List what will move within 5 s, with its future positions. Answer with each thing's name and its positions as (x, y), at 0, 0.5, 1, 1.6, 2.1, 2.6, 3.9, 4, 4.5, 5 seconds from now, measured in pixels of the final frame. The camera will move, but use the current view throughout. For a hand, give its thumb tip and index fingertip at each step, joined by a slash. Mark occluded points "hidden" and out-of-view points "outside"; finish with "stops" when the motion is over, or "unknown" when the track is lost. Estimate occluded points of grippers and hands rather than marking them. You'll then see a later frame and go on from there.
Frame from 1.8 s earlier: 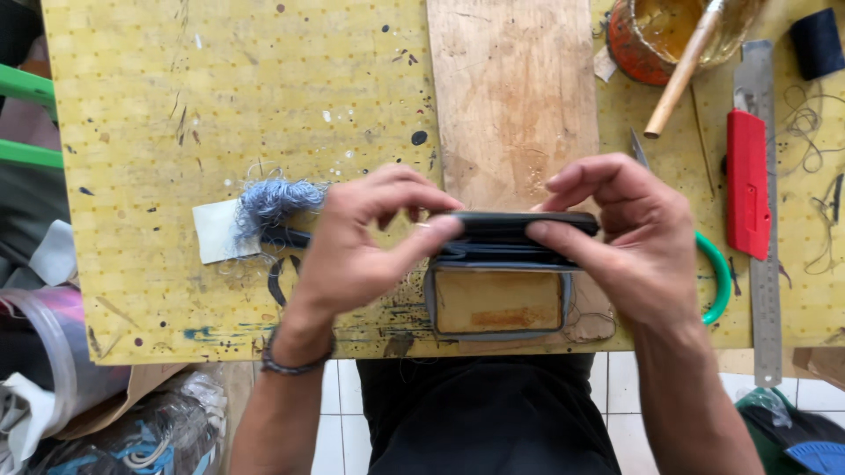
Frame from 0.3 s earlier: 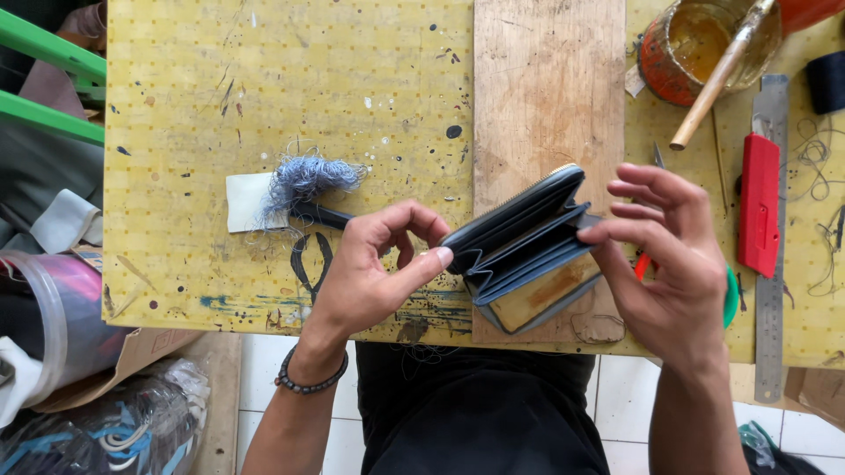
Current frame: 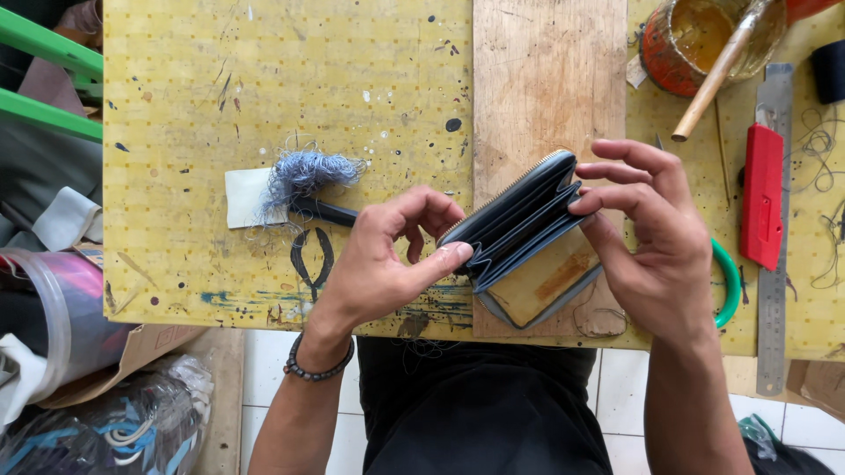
blue and white zip wallet: (523, 240) (543, 250) (559, 220) (544, 213) (547, 209) (532, 207) stops
left hand: (467, 246)/(460, 231) (469, 280)/(468, 274) (505, 269)/(502, 256) (499, 274)/(494, 264) (508, 269)/(498, 261) (468, 284)/(462, 267) (487, 252)/(477, 238) (487, 251)/(479, 241) (473, 230)/(465, 227) (478, 252)/(471, 242)
right hand: (585, 208)/(578, 212) (622, 243)/(613, 223) (533, 275)/(578, 231) (540, 275)/(578, 232) (530, 278)/(557, 249) (517, 273)/(543, 242) (519, 269)/(541, 244) (518, 270)/(540, 243) (513, 268)/(535, 244) (521, 265)/(544, 238)

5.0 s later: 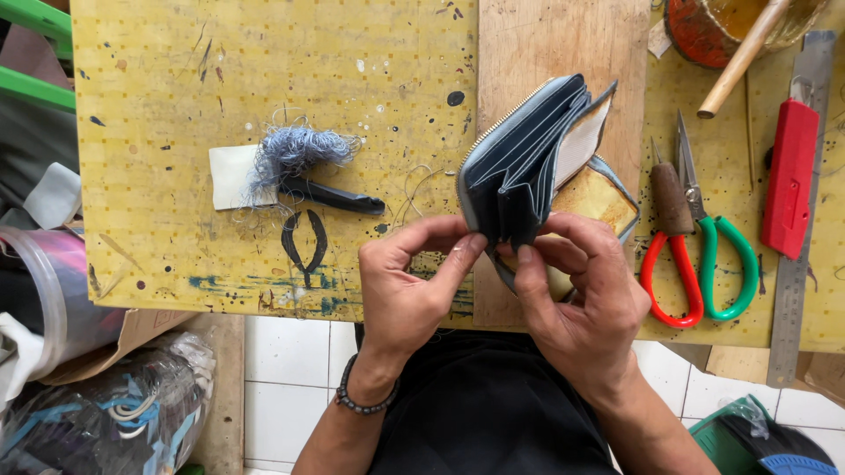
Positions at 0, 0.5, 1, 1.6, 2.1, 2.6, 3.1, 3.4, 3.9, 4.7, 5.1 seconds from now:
blue and white zip wallet: (539, 179) (617, 172) (619, 171) (543, 199) (581, 221) (543, 231) (531, 232) (524, 232) (514, 236) (522, 234) (523, 232)
left hand: (480, 233)/(473, 222) (570, 262)/(558, 233) (588, 255)/(565, 234) (459, 227)/(465, 183) (507, 228)/(511, 186) (487, 265)/(483, 201) (471, 215)/(482, 195) (472, 207)/(476, 191) (454, 203)/(466, 196) (474, 259)/(478, 206) (471, 228)/(469, 232)
right hand: (526, 247)/(552, 218) (621, 238)/(653, 214) (630, 238)/(657, 218) (536, 281)/(540, 263) (551, 330)/(595, 234) (521, 332)/(564, 236) (516, 306)/(530, 220) (523, 316)/(511, 224) (518, 305)/(480, 228) (548, 300)/(509, 231) (536, 305)/(500, 235)

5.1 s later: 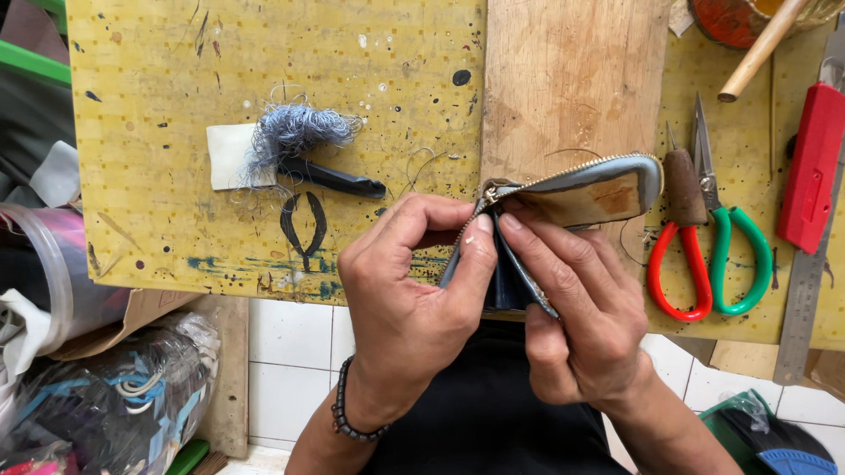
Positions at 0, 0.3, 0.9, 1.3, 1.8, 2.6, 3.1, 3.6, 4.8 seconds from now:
blue and white zip wallet: (531, 227) (521, 225) (520, 227) (528, 220) (552, 212) (570, 197) (581, 206) (558, 237) (545, 211)
left hand: (477, 222)/(475, 226) (467, 210)/(462, 206) (467, 204)/(474, 197) (468, 255)/(450, 262) (480, 218)/(461, 235) (527, 127)/(548, 105) (525, 135)/(541, 111) (515, 157)/(531, 132) (455, 175)/(454, 163)
right hand: (543, 303)/(507, 229) (524, 302)/(493, 223) (530, 291)/(503, 216) (535, 298)/(511, 228) (557, 264)/(529, 204) (582, 224)/(566, 199) (580, 157)/(592, 150) (560, 162)/(587, 167) (603, 178)/(609, 164)

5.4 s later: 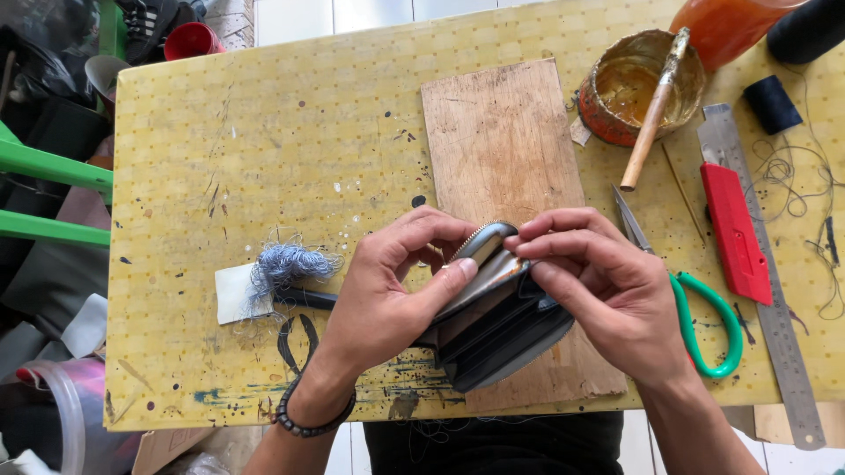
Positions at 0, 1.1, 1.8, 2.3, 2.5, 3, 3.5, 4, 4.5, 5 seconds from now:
blue and white zip wallet: (502, 310) (496, 316) (494, 316) (467, 311) (472, 317) (467, 312) (475, 303) (488, 264) (512, 275) (512, 275)
left hand: (475, 264)/(489, 241) (473, 285)/(474, 282) (488, 305)/(485, 304) (438, 300)/(439, 284) (435, 300)/(435, 287) (462, 270)/(452, 257) (472, 258)/(461, 247) (420, 253)/(428, 216) (478, 247)/(478, 234) (471, 254)/(470, 228)
right hand: (537, 269)/(521, 255) (505, 299)/(508, 287) (505, 294)/(520, 290) (500, 285)/(505, 248) (483, 279)/(480, 271) (488, 263)/(486, 256) (511, 260)/(507, 246) (549, 239)/(550, 221) (528, 244)/(532, 211) (517, 236)/(527, 222)

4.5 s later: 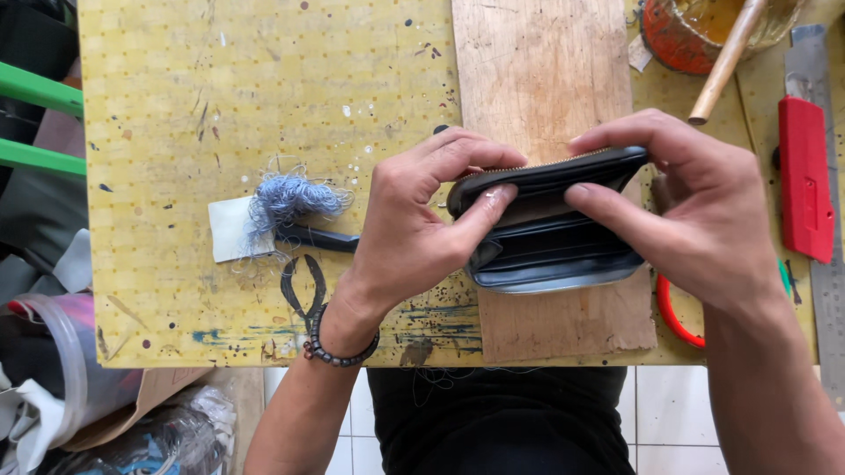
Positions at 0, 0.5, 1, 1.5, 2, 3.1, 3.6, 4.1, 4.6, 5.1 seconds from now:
blue and white zip wallet: (552, 222) (552, 223) (534, 231) (543, 216) (545, 253) (569, 273) (521, 285) (504, 308) (511, 365) (529, 367)
left hand: (516, 187)/(520, 171) (508, 195)/(508, 164) (481, 178)/(484, 168) (473, 173)/(484, 151) (471, 222)/(468, 198) (509, 277)/(507, 249) (551, 323)/(517, 304) (542, 356)/(515, 341) (494, 342)/(480, 322) (489, 333)/(492, 302)
right hand: (572, 187)/(580, 147) (558, 177)/(573, 160) (527, 182)/(534, 164) (551, 169)/(554, 155) (571, 213)/(579, 192) (552, 356)/(567, 321) (566, 321)/(582, 298) (557, 348)/(567, 321) (546, 356)/(552, 334) (562, 339)/(563, 310)

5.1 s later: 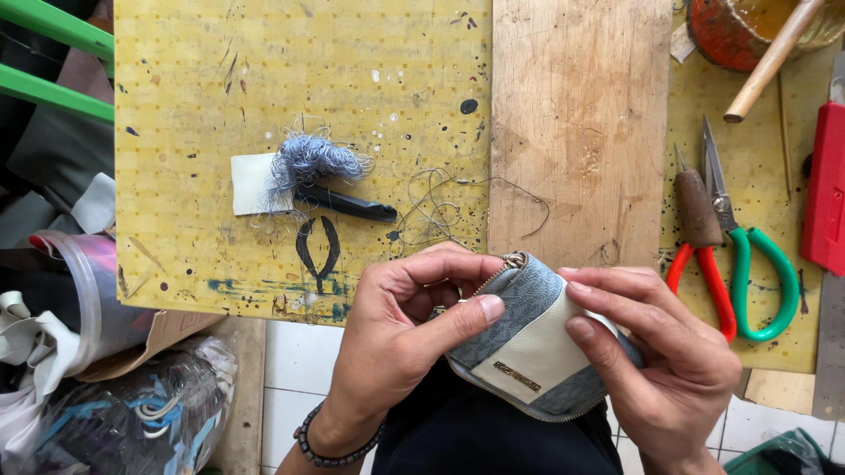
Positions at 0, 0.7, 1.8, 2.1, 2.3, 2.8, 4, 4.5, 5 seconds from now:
blue and white zip wallet: (535, 340) (536, 340) (546, 262) (550, 260) (551, 258) (596, 247) (542, 250) (509, 220) (485, 225)
awl with brown wooden handle: (696, 206) (696, 206) (657, 296) (640, 337) (642, 335) (719, 323) hidden (666, 276) (600, 289)
left hand: (500, 304)/(505, 275) (496, 294)/(504, 263) (576, 286)/(581, 266) (578, 286)/(579, 265) (578, 285)/(577, 264) (637, 298)/(639, 282) (636, 342)/(629, 312) (559, 249)/(554, 239) (527, 237)/(519, 219)
right hand: (570, 318)/(574, 291) (571, 307)/(572, 280) (674, 299)/(652, 244) (621, 332)/(599, 279) (619, 324)/(592, 279) (660, 314)/(665, 280) (642, 297)/(644, 296) (652, 295)/(641, 229) (561, 273)/(548, 235)

